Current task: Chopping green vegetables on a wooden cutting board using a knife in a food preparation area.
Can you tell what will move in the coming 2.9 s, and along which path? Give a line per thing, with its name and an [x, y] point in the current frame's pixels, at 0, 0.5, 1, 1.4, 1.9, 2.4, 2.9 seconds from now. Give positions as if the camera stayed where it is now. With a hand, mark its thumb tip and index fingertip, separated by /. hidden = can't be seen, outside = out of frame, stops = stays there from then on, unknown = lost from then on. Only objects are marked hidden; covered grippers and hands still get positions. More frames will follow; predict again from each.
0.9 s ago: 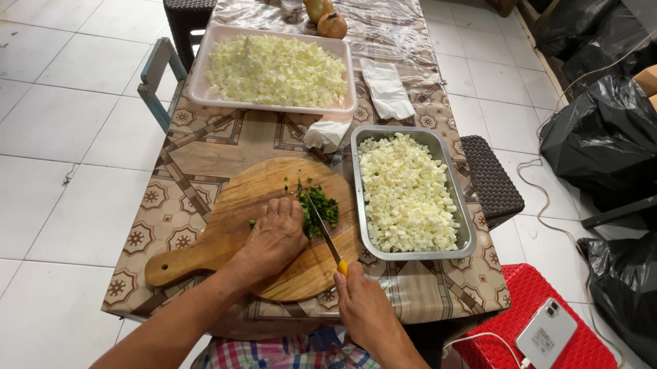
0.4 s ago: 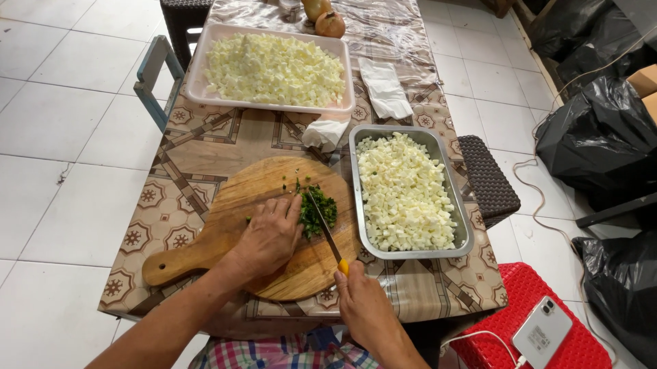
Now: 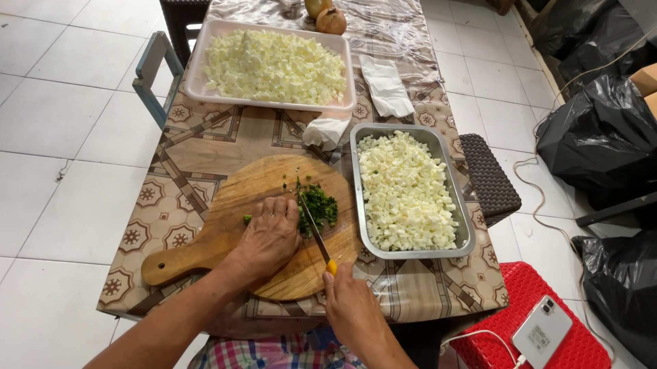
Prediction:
yellow-handled knife: [318, 240] [312, 237] [311, 236] [308, 232] [306, 226] [318, 250] [321, 233]
left hand: [296, 231]/[293, 205] [292, 231]/[293, 208] [289, 227]/[293, 209] [288, 229]/[294, 215] [299, 234]/[291, 209] [283, 221]/[279, 208] [303, 234]/[294, 196]
right hand: [324, 274]/[332, 288] [316, 271]/[324, 283] [311, 266]/[320, 279] [308, 265]/[313, 286] [305, 259]/[319, 269] [323, 275]/[333, 291] [323, 257]/[333, 267]

